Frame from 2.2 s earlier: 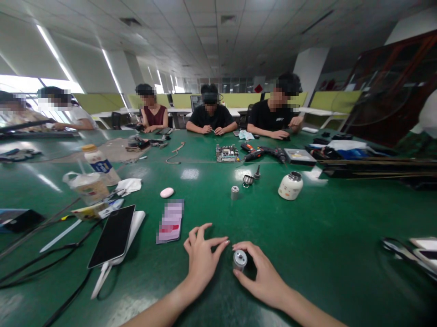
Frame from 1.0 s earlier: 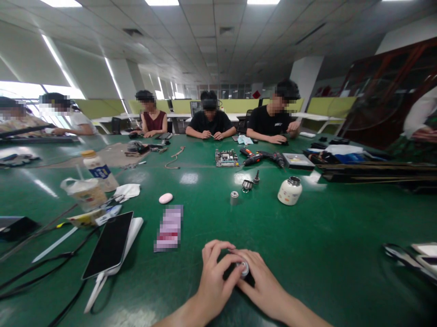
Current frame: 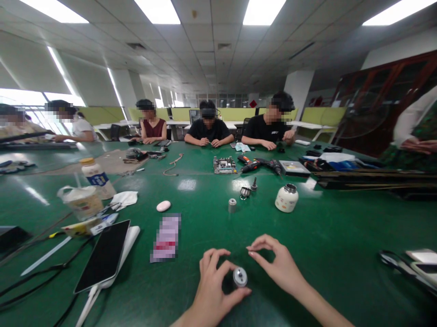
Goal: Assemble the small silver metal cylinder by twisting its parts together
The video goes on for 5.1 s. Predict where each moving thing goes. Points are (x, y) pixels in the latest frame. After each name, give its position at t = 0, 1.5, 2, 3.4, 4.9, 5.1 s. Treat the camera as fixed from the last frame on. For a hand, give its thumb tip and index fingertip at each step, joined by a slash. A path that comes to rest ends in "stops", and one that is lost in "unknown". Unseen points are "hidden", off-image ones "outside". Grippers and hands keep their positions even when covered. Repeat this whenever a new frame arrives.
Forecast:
left hand: (246, 290)/(238, 273) (232, 265)/(236, 263) (224, 259)/(229, 256) (247, 294)/(237, 275) (235, 293)/(242, 272) (235, 281)/(242, 272)
right hand: (251, 254)/(251, 253) (236, 292)/(241, 277) (235, 294)/(240, 277) (251, 252)/(247, 249) (237, 287)/(234, 269) (235, 287)/(233, 272)

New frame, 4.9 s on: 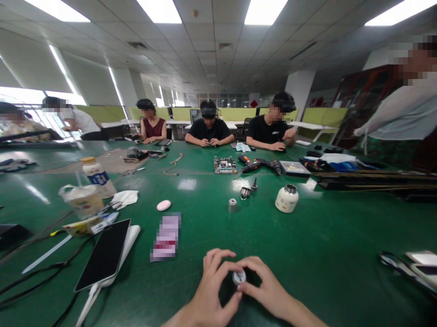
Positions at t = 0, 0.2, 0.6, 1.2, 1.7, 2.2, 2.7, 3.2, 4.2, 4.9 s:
left hand: (235, 293)/(241, 272) (234, 281)/(242, 272) (226, 261)/(231, 257) (231, 267)/(235, 262) (234, 277)/(240, 272) (234, 274)/(241, 270) (240, 287)/(238, 265) (240, 288)/(238, 271) (246, 294)/(240, 269) (245, 292)/(238, 270)
right hand: (237, 287)/(234, 269) (234, 287)/(233, 272) (234, 287)/(230, 267) (234, 287)/(230, 269) (234, 287)/(231, 270) (233, 288)/(230, 271) (245, 282)/(233, 267) (239, 273)/(234, 272) (235, 274)/(232, 273) (238, 271)/(236, 272)

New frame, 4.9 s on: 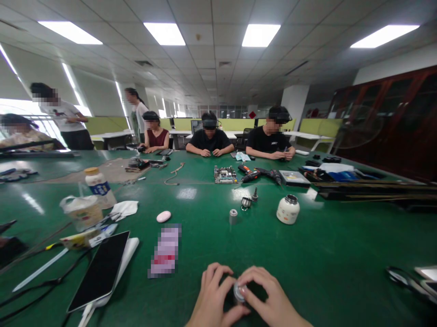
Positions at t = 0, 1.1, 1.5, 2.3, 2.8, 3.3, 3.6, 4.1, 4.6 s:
small silver metal cylinder: (240, 292) (237, 275) (239, 277) (236, 280) (236, 279) (237, 278) (236, 279) (237, 281) (237, 282)
left hand: (247, 313)/(240, 288) (240, 300)/(243, 279) (243, 312)/(242, 272) (236, 297)/(232, 263) (222, 282)/(234, 274) (227, 272)/(230, 273) (233, 276)/(236, 276) (234, 278)/(239, 271) (240, 293)/(235, 272)
right hand: (240, 289)/(238, 290) (239, 285)/(236, 271) (240, 295)/(234, 271) (239, 292)/(233, 270) (239, 291)/(232, 270) (238, 291)/(232, 270) (238, 294)/(231, 273) (239, 293)/(231, 273) (248, 290)/(237, 268)

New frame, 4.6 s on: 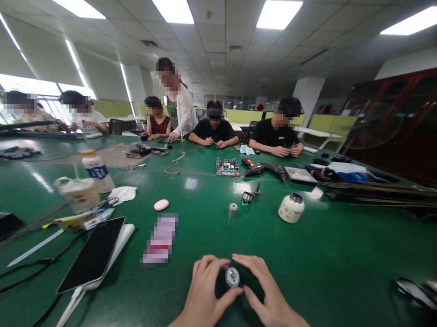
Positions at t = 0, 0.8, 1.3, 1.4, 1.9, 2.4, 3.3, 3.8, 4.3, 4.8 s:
left hand: (235, 288)/(231, 267) (244, 302)/(241, 277) (243, 302)/(240, 276) (243, 303)/(240, 276) (238, 300)/(242, 272) (237, 300)/(242, 272) (242, 317)/(247, 281) (241, 310)/(233, 263) (243, 321)/(242, 271) outside/(246, 281)
right hand: (244, 287)/(234, 264) (242, 271)/(244, 275) (252, 262)/(252, 262) (250, 261)/(252, 262) (240, 276)/(242, 284) (237, 279)/(246, 286) (236, 295)/(237, 282) stops

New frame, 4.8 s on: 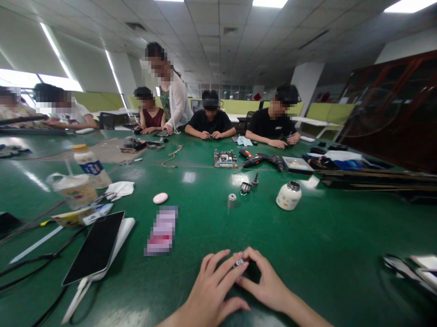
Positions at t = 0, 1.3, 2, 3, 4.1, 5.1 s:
small silver metal cylinder: (239, 267) (238, 267) (236, 264) (238, 275) (235, 277) (235, 275)
left hand: (244, 306)/(246, 265) (237, 290)/(252, 275) (238, 292)/(250, 270) (232, 274)/(239, 269) (228, 264)/(235, 258) (237, 285)/(240, 261)
right hand: (236, 277)/(239, 266) (249, 246)/(245, 242) (240, 264)/(237, 271) (233, 285)/(231, 268) (229, 290)/(231, 271) (241, 283)/(235, 256)

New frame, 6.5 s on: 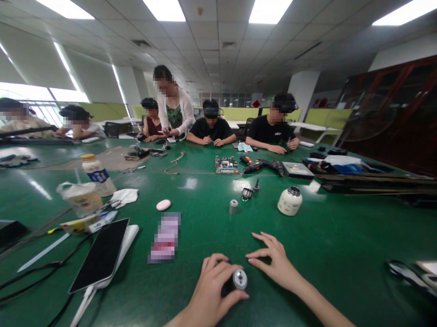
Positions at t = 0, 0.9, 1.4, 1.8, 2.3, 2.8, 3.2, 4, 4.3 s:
left hand: (248, 298)/(244, 271) (247, 297)/(245, 274) (241, 295)/(245, 282) (239, 292)/(250, 278) (236, 288)/(248, 281) (226, 265)/(228, 258) (222, 265)/(225, 248) (227, 270)/(234, 264) (228, 268)/(234, 265)
right hand: (250, 260)/(247, 257) (239, 276)/(237, 276) (237, 285)/(241, 270) (236, 284)/(240, 273) (233, 295)/(233, 277) (234, 301)/(231, 276) stops

